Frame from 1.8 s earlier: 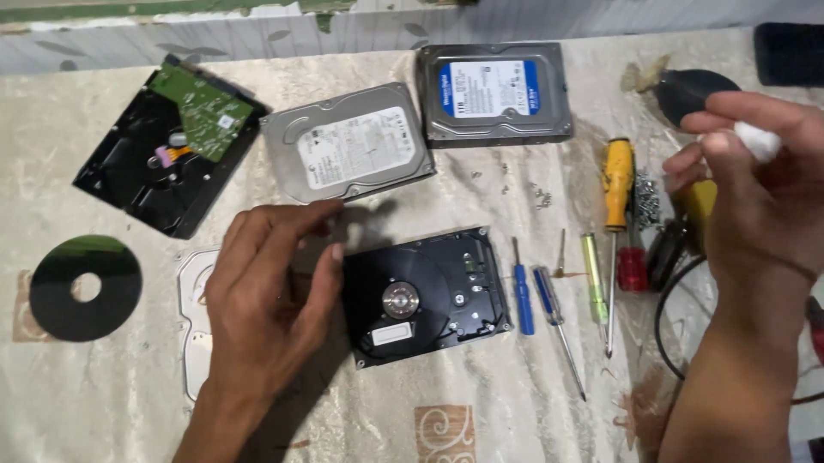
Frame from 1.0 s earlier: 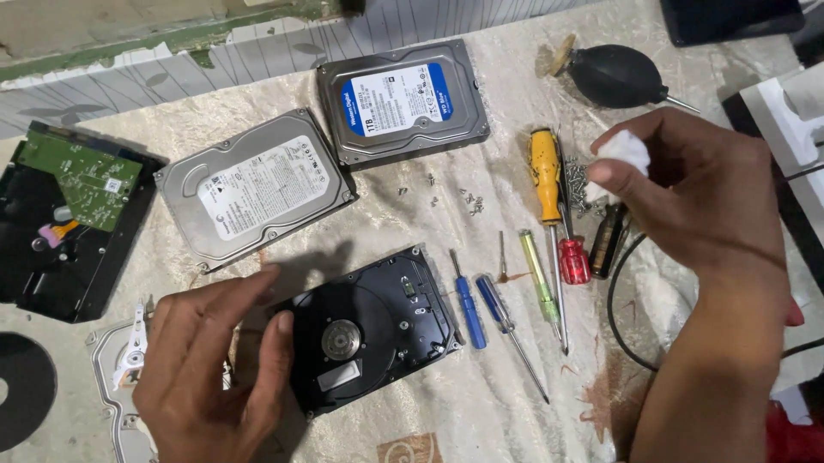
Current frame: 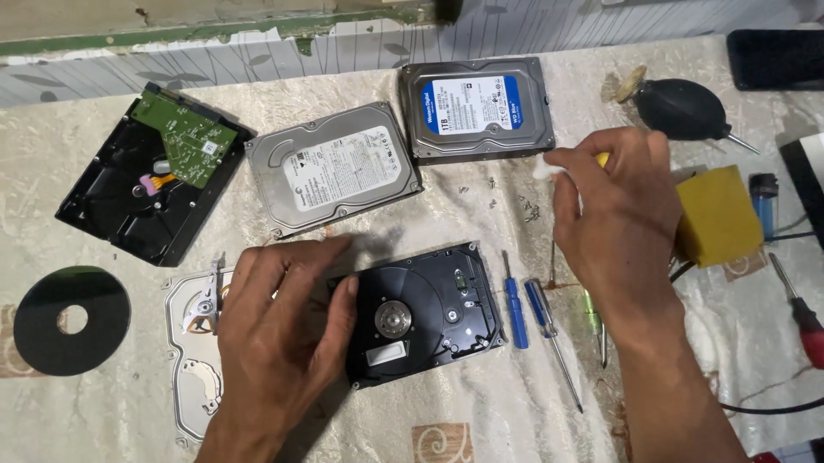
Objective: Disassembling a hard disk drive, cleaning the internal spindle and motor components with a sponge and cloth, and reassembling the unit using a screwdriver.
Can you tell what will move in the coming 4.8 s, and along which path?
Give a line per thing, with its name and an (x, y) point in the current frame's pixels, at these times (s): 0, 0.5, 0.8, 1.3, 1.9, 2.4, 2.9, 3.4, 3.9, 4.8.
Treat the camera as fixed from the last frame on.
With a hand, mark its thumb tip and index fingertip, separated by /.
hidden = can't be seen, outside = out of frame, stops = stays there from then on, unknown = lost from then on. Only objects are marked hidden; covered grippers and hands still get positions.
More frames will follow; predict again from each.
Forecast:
white cloth wad: (548, 170) (570, 172) stops
green precision screwdriver: (592, 313) (592, 313) (592, 313) (592, 313) (592, 313) (592, 313) (592, 313) (592, 313) (592, 313) (559, 316)
left hand: (350, 275)/(345, 238) (337, 275)/(330, 238) (333, 271)/(328, 234) (328, 265)/(323, 230) (328, 265)/(325, 234) (397, 303)/(378, 280) (403, 310)/(397, 296) (381, 305)/(378, 315) (368, 293)/(368, 304) (407, 318)/(416, 315)
right hand: (561, 169)/(554, 155) (618, 178)/(582, 158) (632, 161)/(596, 135) (518, 184)/(511, 172) (494, 185)/(504, 182) (445, 271)/(452, 269) (412, 302)/(415, 303) (489, 293)/(489, 269) (575, 279)/(620, 299) (608, 311)/(622, 286)

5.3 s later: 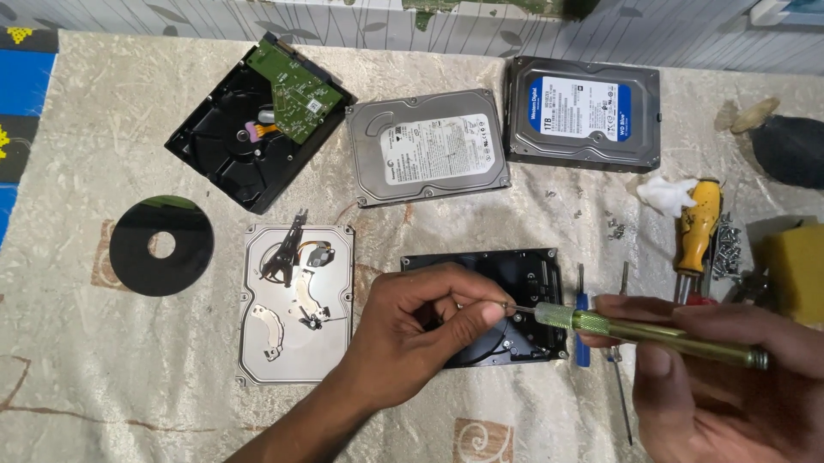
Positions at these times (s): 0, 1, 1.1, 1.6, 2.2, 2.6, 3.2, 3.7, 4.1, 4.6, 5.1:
green precision screwdriver: (644, 333) (651, 331) (643, 329) (613, 370) (560, 380) (571, 334) (522, 324) (517, 334) (510, 338) (523, 330) (556, 339)
tiny screw: (506, 306) (514, 309) (512, 306) (508, 304) (503, 301) (500, 299) (469, 310) (459, 320) (457, 322) (467, 307) hidden
left hand: (498, 312)/(506, 308) (508, 325)/(513, 310) (507, 327)/(514, 315) (483, 296)/(478, 277) (487, 306)/(484, 284) (486, 313)/(501, 292) (445, 315)/(455, 300) (434, 312)/(439, 310) (434, 309)/(440, 314) (431, 304)/(440, 304) (430, 329)/(446, 280)
right hand: (645, 322)/(646, 335) (634, 318)/(678, 309) (622, 318)/(660, 310) (565, 319)/(550, 314) (497, 315)/(501, 296) (502, 298)/(516, 297) (485, 310)/(480, 316) (469, 326)/(470, 309) (468, 322)/(469, 317) (482, 313)/(480, 302) (502, 297)/(506, 295)

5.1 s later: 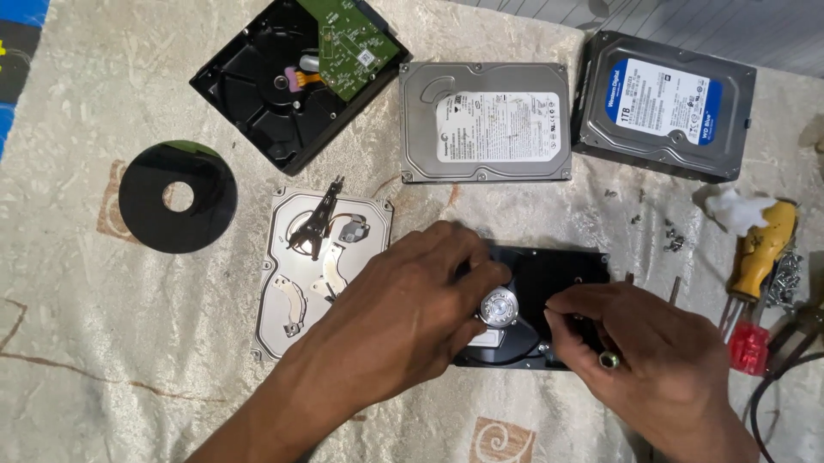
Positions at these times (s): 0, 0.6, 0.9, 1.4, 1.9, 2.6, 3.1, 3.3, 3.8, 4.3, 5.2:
green precision screwdriver: (606, 356) (608, 360) (607, 358) (613, 353) (611, 356) (575, 363) (550, 377) (547, 380) (578, 371) (596, 364) (590, 366)
left hand: (472, 329)/(500, 280) (493, 320)/(510, 287) (485, 301)/(532, 264) (476, 305)/(509, 259) (495, 334)/(503, 287) (485, 324)/(504, 282) (468, 304)/(486, 299) (481, 299)/(477, 302) (474, 293)/(468, 300) (480, 313)/(495, 292) (473, 309)/(504, 290)
right hand: (554, 305)/(563, 304) (556, 294)/(552, 302) (558, 289)/(553, 298) (562, 287)/(559, 296) (560, 290)/(557, 301) (530, 309)/(527, 306) (568, 316)/(504, 310) (569, 327)/(500, 314) (539, 316)/(529, 308) (556, 303)/(551, 299) (541, 307)/(544, 303)

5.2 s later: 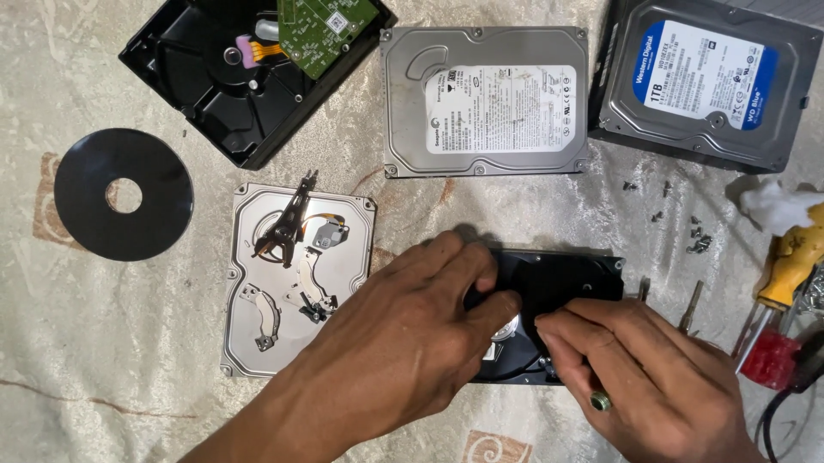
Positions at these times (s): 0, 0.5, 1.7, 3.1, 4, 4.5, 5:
green precision screwdriver: (599, 397) (586, 405) (557, 378) (568, 361) (727, 350) (629, 336) (618, 337)
left hand: (467, 323)/(502, 301) (462, 330)/(510, 285) (495, 325)/(467, 320) (481, 313)/(462, 324) (498, 344)/(489, 311) (498, 337)/(494, 304) (499, 335)/(493, 309)
right hand: (544, 323)/(548, 318) (537, 333)/(533, 330) (533, 318)/(513, 313) (525, 311)/(519, 314) (706, 365)/(670, 288) (632, 340)/(607, 321) (603, 328)/(593, 327)

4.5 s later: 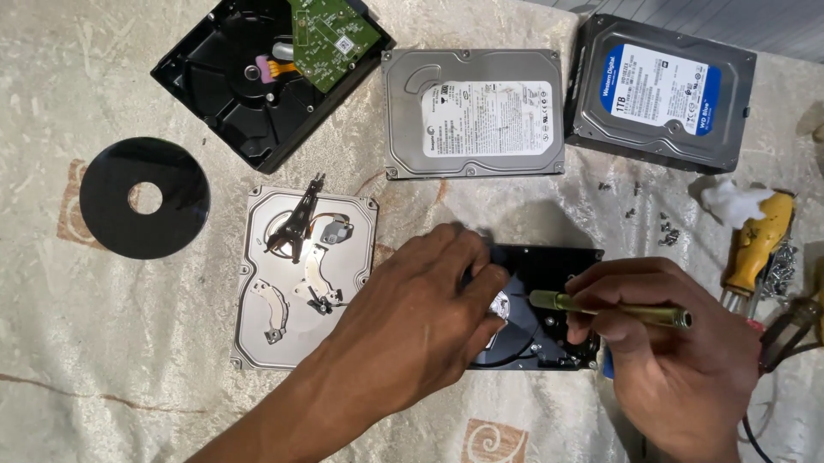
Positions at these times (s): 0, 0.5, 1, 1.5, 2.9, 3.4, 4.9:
green precision screwdriver: (609, 309) (600, 310) (595, 312) (595, 320) (584, 349) (583, 346) (581, 337)
right hand: (611, 309)/(591, 299) (586, 301)/(578, 304) (585, 313)/(576, 305) (572, 307)/(570, 318) (543, 349)/(548, 335) (538, 349)/(548, 333) (541, 327)/(553, 322)

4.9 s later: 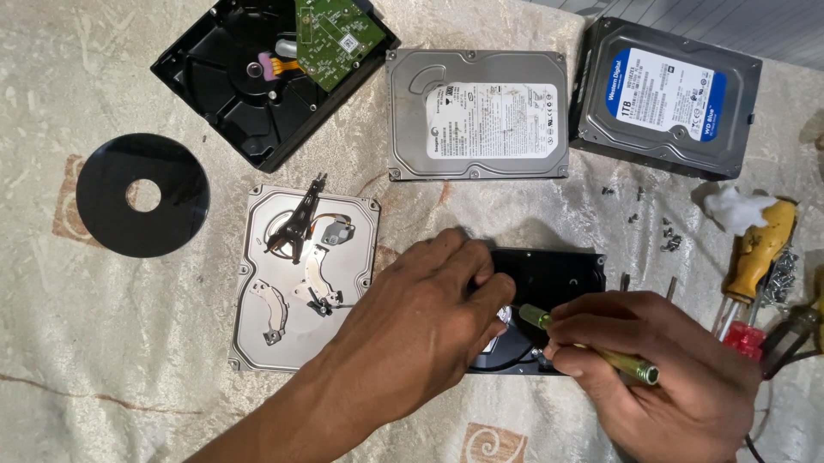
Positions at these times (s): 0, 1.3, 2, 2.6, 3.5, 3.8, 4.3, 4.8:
green precision screwdriver: (587, 343) (639, 307) (600, 292) (597, 290) (585, 312) (582, 323) (580, 327) (573, 327)
left hand: (498, 321)/(492, 303) (498, 345)/(496, 332) (491, 362)/(516, 314) (491, 359)/(515, 312) (512, 387)/(513, 312) (519, 398)/(511, 315) (520, 398)/(511, 314) (527, 412)/(510, 315)
right hand: (546, 332)/(558, 327) (601, 314)/(612, 295) (582, 299)/(578, 286) (578, 300)/(574, 284) (560, 316)/(574, 297) (555, 324)/(570, 305) (553, 325)/(567, 305) (539, 323)/(566, 304)

